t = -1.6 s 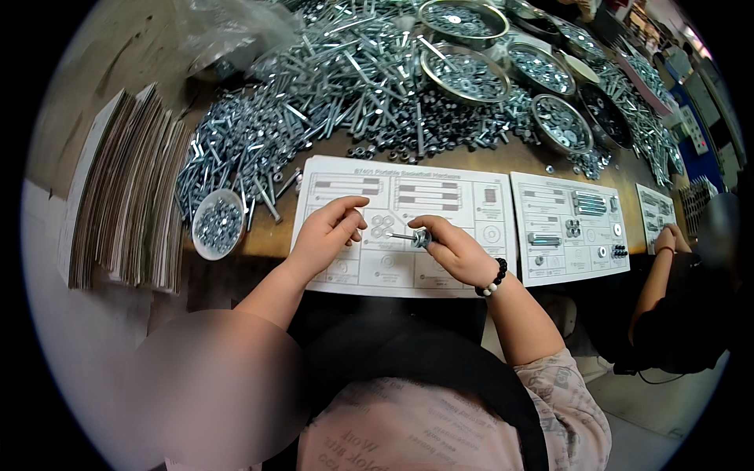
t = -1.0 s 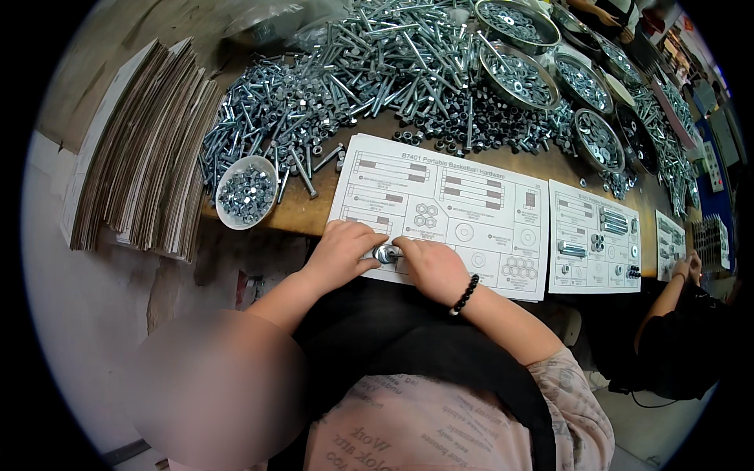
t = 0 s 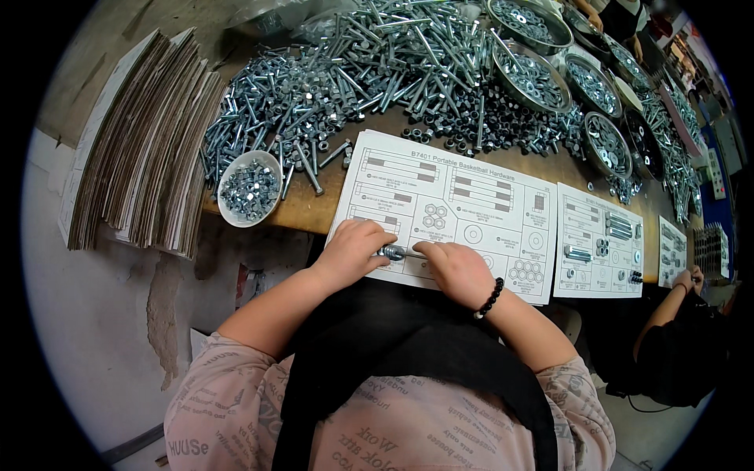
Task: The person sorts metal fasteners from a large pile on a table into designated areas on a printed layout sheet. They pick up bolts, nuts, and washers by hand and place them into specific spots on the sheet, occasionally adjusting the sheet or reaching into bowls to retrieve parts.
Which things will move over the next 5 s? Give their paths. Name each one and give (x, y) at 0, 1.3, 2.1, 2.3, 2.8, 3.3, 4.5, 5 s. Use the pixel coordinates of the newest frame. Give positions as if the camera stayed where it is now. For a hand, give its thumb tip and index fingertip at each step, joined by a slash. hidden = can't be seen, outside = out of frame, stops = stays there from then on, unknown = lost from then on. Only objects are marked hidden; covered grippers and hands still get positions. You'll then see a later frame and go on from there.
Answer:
thin metal rod: (416, 254) hidden hidden hidden (556, 156) (562, 160) stops
pair of short silver bolts: hidden hidden hidden hidden (560, 167) (424, 238) (420, 248) (439, 240)
right hand: (433, 265)/(420, 249) (561, 158)/(562, 151) (555, 145)/(557, 134) (560, 140)/(563, 131) (557, 170)/(557, 158) (435, 239)/(421, 228) (429, 249)/(417, 239) (448, 243)/(436, 229)

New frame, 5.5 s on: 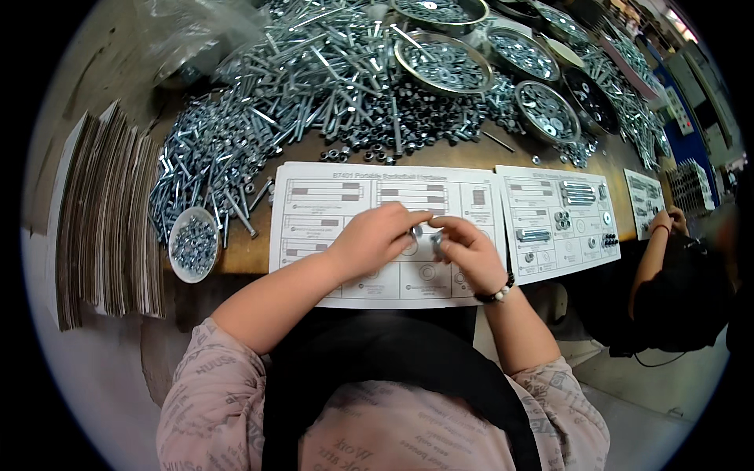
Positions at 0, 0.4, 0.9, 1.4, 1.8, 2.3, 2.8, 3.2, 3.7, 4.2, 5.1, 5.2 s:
pair of short silver bolts: (428, 235) (480, 194) (478, 199) stops
pair of dark lock nuts: hidden hidden hidden hidden hidden hidden hidden (423, 151) (434, 147) (488, 255) (485, 276) (486, 277)
pair of dark lock nuts: hidden hidden hidden hidden hidden hidden hidden (382, 157) (388, 156) (388, 152) (467, 277) (467, 278)
left hand: (409, 242)/(425, 221) (465, 209)/(471, 195) (473, 211)/(473, 194) (390, 196)/(386, 166) (360, 162)/(364, 149) (377, 164)/(382, 149) (372, 160)/(379, 151) (372, 156)/(378, 151) (374, 163)/(390, 156) (381, 159)/(389, 149) (453, 281)/(467, 270) (451, 279)/(468, 271)
right hand: (441, 245)/(431, 225) (482, 186)/(482, 185) (483, 190)/(481, 188) (474, 160)/(473, 150) (389, 168)/(396, 161) (431, 154)/(433, 144) (422, 154)/(417, 148) (423, 153)/(419, 146) (431, 154)/(429, 143) (489, 264)/(486, 250) (493, 286)/(490, 271) (493, 286)/(491, 271)

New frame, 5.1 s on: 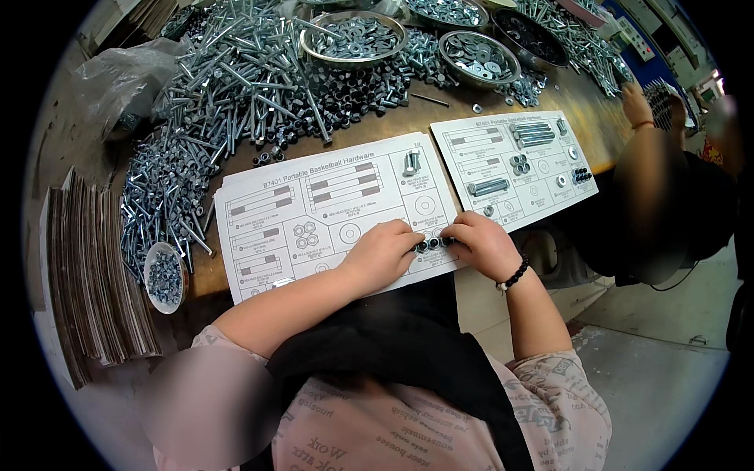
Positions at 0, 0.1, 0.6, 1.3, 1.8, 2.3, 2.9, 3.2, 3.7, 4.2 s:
pair of dark lock nuts: hidden hidden hidden hidden (349, 131) (358, 122) (440, 220) (435, 230) stops
pair of dark lock nuts: hidden hidden hidden hidden hidden (288, 136) (412, 220) (417, 236) (423, 233) (423, 236)
left hand: (408, 254)/(421, 239) (405, 253)/(422, 240) (345, 197)/(357, 179) (266, 160)/(271, 144) (294, 152)/(294, 140) (290, 144)/(289, 134) (412, 230)/(414, 214) (412, 234)/(427, 228) (430, 234)/(430, 225) (423, 238)/(427, 228)
right hand: (454, 250)/(446, 235) (455, 249)/(448, 235) (444, 215)/(443, 206) (370, 139)/(368, 133) (357, 133)/(353, 129) (364, 129)/(358, 119) (451, 223)/(442, 214) stops

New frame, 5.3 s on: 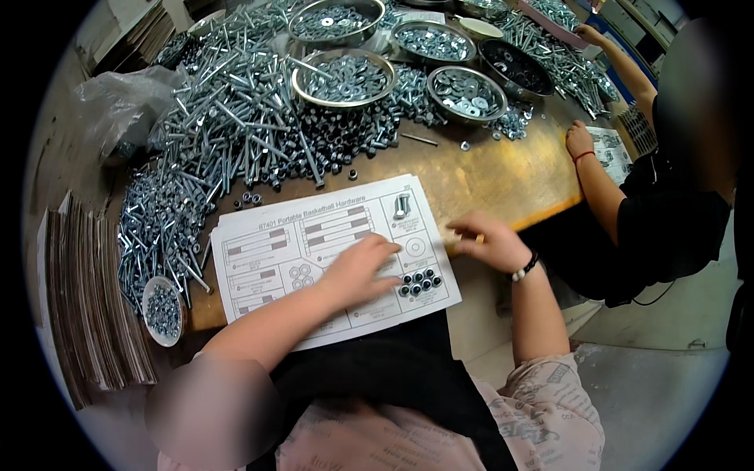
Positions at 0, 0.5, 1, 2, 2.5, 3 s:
large flat silver washer: hidden hidden (469, 106) (428, 225) (417, 245) (417, 245)
left hand: (397, 283)/(397, 249) (355, 244)/(357, 239) (354, 245)/(358, 240) (355, 239)/(358, 235) (381, 228)/(382, 204) (406, 220)/(403, 191)
right hand: (458, 248)/(451, 228) (468, 114)/(463, 105) (466, 101)/(468, 98) (434, 226)/(430, 216) (420, 205)/(418, 193) (415, 193)/(409, 185)

